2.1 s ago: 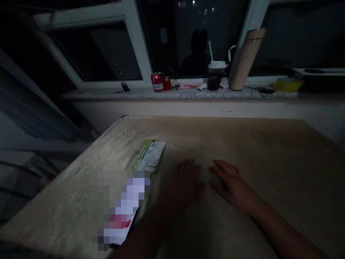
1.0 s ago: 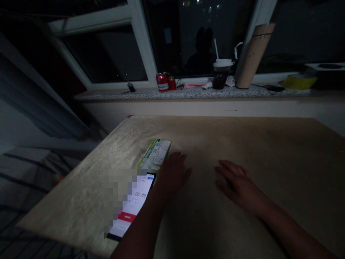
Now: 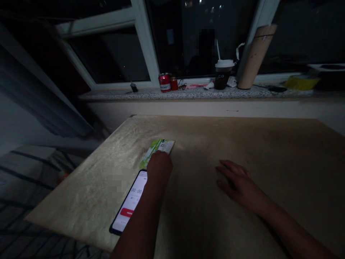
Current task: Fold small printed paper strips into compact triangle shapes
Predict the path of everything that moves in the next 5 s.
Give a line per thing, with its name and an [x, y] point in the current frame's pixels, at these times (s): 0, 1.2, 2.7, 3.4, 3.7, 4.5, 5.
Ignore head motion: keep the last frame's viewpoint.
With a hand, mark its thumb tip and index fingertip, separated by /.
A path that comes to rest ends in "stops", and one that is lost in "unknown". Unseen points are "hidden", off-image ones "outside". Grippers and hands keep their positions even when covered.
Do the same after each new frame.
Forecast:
small printed paper slip: [159, 153] [196, 153] [223, 179] stops
left hand: [165, 158]/[166, 159] [195, 161]/[195, 163] [214, 171]/[216, 173] [212, 169]/[212, 170] stops
right hand: [220, 181]/[217, 170] [220, 182]/[216, 170] [226, 174]/[219, 169] [225, 173]/[223, 172] [225, 174]/[223, 172] [225, 174]/[224, 175] [225, 174]/[224, 176]

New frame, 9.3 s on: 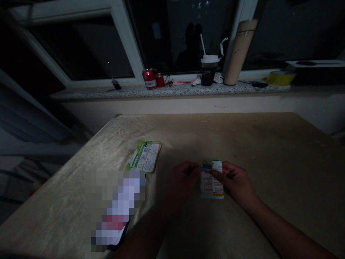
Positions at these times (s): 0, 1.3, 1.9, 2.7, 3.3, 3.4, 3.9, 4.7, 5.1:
small printed paper slip: [212, 180] [212, 180] [212, 179] [212, 179] [212, 178] [212, 178] [212, 177] [206, 181] [206, 184]
left hand: [200, 168]/[201, 170] [201, 169]/[201, 171] [200, 168]/[202, 169] [200, 168]/[201, 170] [201, 169]/[201, 170] [201, 168]/[201, 170] [202, 174]/[201, 169] [194, 175]/[191, 176] [193, 177]/[192, 176]
right hand: [212, 172]/[210, 169] [213, 171]/[210, 167] [207, 182]/[207, 171] [207, 181]/[207, 171] [207, 182]/[207, 171] [207, 181]/[208, 171] [207, 180]/[208, 169] [212, 170]/[214, 159] [206, 173]/[206, 163]

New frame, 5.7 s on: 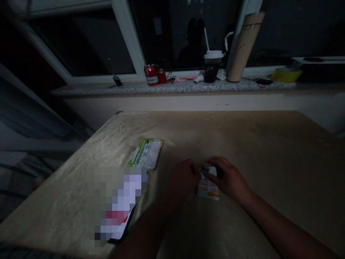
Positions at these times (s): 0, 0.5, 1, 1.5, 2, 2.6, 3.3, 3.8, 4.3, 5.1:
left hand: [195, 175]/[194, 175] [195, 176]/[195, 176] [197, 175]/[197, 176] [191, 179]/[196, 173] [192, 180]/[198, 171] [196, 189]/[201, 174] [194, 189]/[199, 174] [193, 189]/[199, 174] [193, 189]/[198, 175] [196, 192]/[198, 174]
right hand: [208, 173]/[207, 164] [205, 186]/[201, 172] [205, 187]/[201, 174] [204, 186]/[200, 174] [204, 186]/[199, 173] [204, 186]/[199, 171] stops

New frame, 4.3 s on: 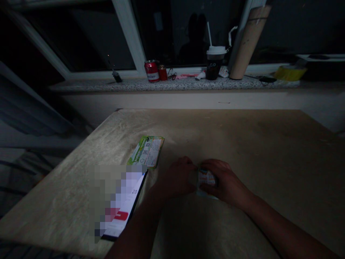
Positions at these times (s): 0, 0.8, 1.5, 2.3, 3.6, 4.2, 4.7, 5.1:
right hand: [204, 185]/[200, 168] [204, 185]/[200, 169] [204, 185]/[200, 169] [204, 185]/[200, 169] [209, 178]/[206, 167] [219, 176]/[214, 162] [216, 177]/[215, 178] [217, 192]/[214, 178]

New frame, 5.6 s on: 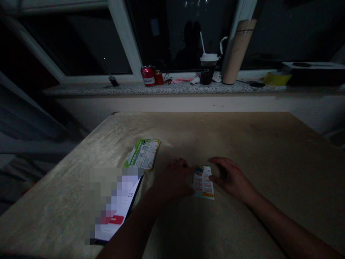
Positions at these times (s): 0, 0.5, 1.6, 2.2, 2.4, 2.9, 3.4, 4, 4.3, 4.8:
small printed paper slip: [203, 182] [203, 182] [209, 177] [211, 178] [210, 175] [210, 176] [203, 181] stops
left hand: [192, 193]/[198, 171] [192, 192]/[198, 171] [200, 169]/[201, 172] [206, 174]/[206, 175] [205, 172]/[206, 177] [203, 173]/[203, 177] [196, 178]/[196, 172] [201, 184]/[207, 183] [201, 184]/[207, 183] [199, 183]/[207, 182]
right hand: [212, 176]/[210, 163] [213, 163]/[212, 157] [216, 174]/[215, 174] [217, 171]/[211, 169] [217, 171]/[211, 169] [214, 172]/[210, 174] [212, 176]/[211, 174] [209, 174]/[211, 176] [209, 166]/[210, 167] [205, 162]/[210, 164]

